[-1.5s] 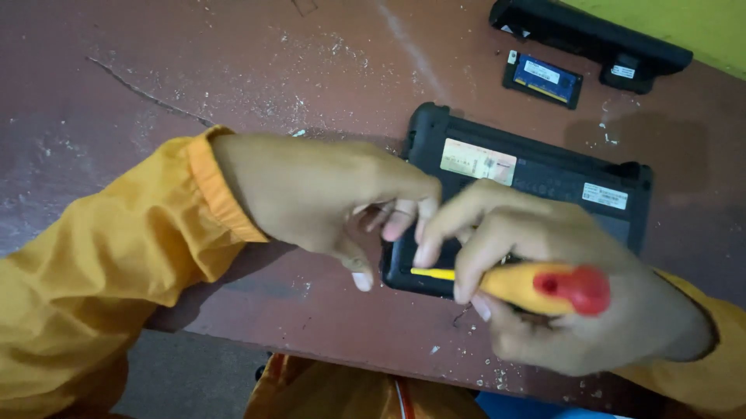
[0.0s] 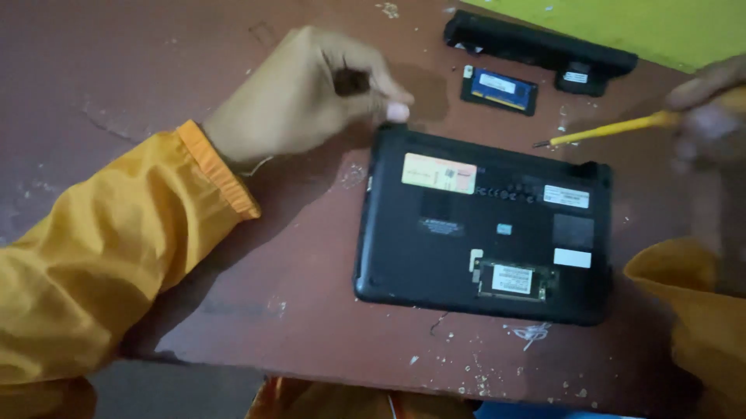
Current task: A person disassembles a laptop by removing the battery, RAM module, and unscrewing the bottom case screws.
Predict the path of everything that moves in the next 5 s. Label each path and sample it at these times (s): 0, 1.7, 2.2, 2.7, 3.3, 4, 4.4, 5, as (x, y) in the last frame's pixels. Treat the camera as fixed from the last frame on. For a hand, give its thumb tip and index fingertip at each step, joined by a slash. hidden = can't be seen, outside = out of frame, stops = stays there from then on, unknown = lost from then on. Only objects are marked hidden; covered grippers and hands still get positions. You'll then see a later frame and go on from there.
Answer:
black laptop: (484, 227) (484, 227) (484, 227) (484, 227) (450, 233) (480, 239) (548, 201) (524, 204)
yellow screwdriver with red cap: (653, 121) hidden hidden hidden (745, 178) outside outside outside
left hand: (410, 111)/(401, 111) (266, 7)/(263, 1) outside (330, 68)/(317, 43) (423, 152)/(400, 126) (459, 259)/(463, 111) (495, 226)/(494, 130) (495, 236)/(497, 147)

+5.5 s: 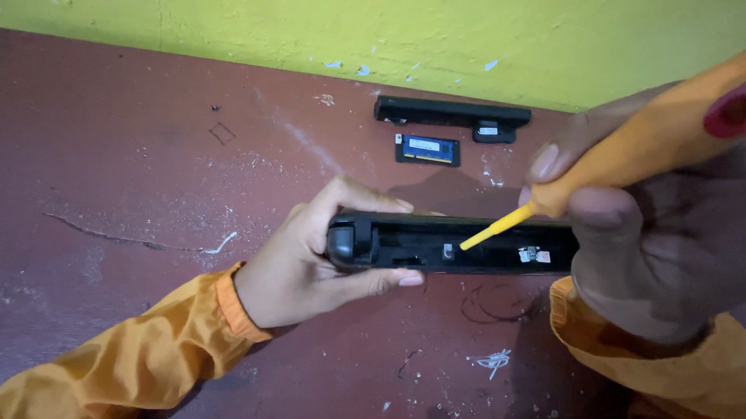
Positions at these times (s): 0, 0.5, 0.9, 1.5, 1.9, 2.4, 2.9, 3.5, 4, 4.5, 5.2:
black laptop: (466, 244) (472, 241) (471, 241) (475, 239) (472, 238) (467, 234) (465, 240) (465, 240) (429, 245) (419, 246) (419, 244)
yellow screwdriver with red cap: (629, 151) (632, 146) (629, 146) (627, 183) (599, 150) (610, 175) (621, 191) (606, 169) (584, 174) (554, 171) (594, 161)
small black screw: hidden hidden hidden hidden (447, 251) (447, 246) (446, 251) (445, 250) (423, 251) stops
left hand: (411, 288)/(396, 213) (411, 286)/(397, 211) (412, 286)/(397, 210) (408, 284)/(395, 209) (409, 286)/(394, 217) (407, 279)/(395, 211) (407, 283)/(393, 211) (406, 284)/(392, 210) (386, 284)/(366, 210) (383, 285)/(359, 212) (385, 287)/(366, 209)
right hand: (592, 182)/(530, 198) (591, 177)/(543, 183) (590, 171)/(545, 185) (526, 228)/(618, 216) (595, 161)/outside (718, 53)/outside (673, 164)/outside (681, 141)/outside (642, 188)/outside (666, 179)/outside (662, 160)/(702, 45)

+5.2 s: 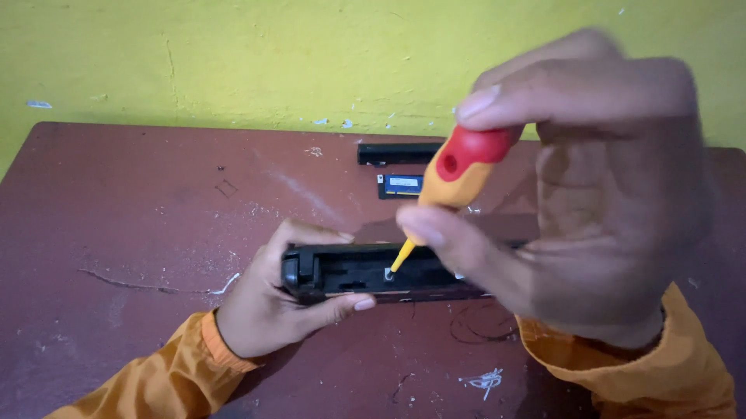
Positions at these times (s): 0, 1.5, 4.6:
black laptop: (408, 272) (436, 272) (416, 288)
yellow screwdriver with red cap: (449, 186) (488, 149) (609, 205)
small black screw: (389, 275) (385, 261) (212, 172)
left hand: (363, 308)/(341, 241) (388, 281)/(385, 260) (355, 323)/(323, 268)
right hand: (486, 182)/(496, 109) (546, 159)/(553, 98) (644, 192)/(596, 203)

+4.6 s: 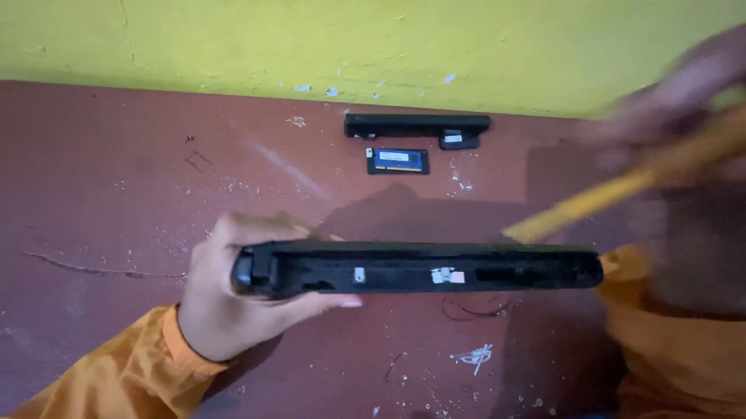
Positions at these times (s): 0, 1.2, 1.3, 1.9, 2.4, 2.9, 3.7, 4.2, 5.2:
yellow screwdriver with red cap: (647, 177) (602, 186) (605, 190) (556, 170) (590, 190) (558, 157) (562, 160) (582, 165) (571, 165)
small black screw: hidden hidden hidden (449, 281) (446, 252) (448, 255) stops
left hand: (355, 305)/(318, 247) (364, 292)/(314, 273) (363, 289)/(310, 268) (354, 309)/(294, 247) (355, 290)/(304, 239) (354, 295)/(292, 229) (357, 298)/(294, 231) stops
right hand: (692, 163)/(631, 175) (513, 219)/(511, 204) (514, 231)/(547, 183) (593, 176)/(595, 47) (675, 84)/(607, 79) (706, 79)/(667, 50) (680, 141)/(646, 72) (632, 148)/outside (546, 208)/(580, 104)

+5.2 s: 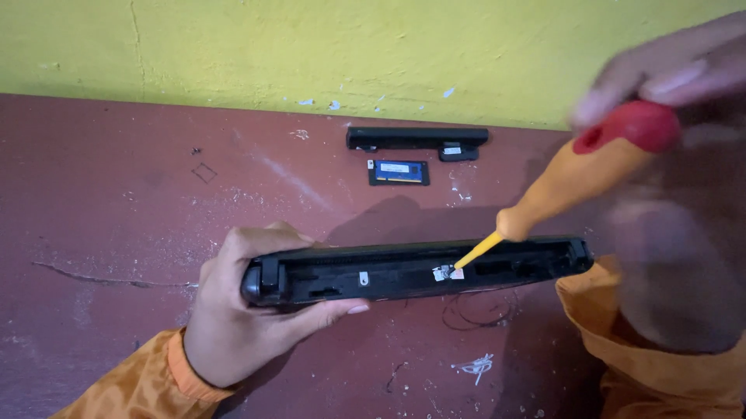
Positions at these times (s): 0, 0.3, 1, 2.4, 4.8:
black laptop: (417, 271) (417, 270) (417, 272) (472, 264) hidden
yellow screwdriver with red cap: (565, 180) (553, 170) (576, 172) (541, 189) hidden
left hand: (358, 313)/(296, 246) (358, 311)/(296, 246) (360, 312)/(296, 245) (422, 284)/(456, 286) (179, 154)/(180, 137)
right hand: (543, 222)/(572, 124) (627, 179)/(621, 77) (501, 199)/(470, 116) (530, 267)/(526, 252) unknown

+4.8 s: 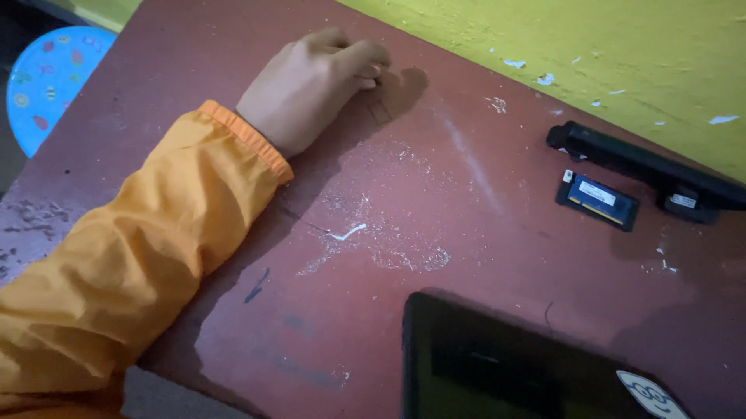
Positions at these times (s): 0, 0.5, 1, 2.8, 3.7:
black laptop: hidden hidden outside outside (682, 408)
left hand: (369, 77)/(380, 58) (323, 61)/(349, 17) outside/(707, 387) (530, 408)/(539, 387) (553, 392)/(617, 325)

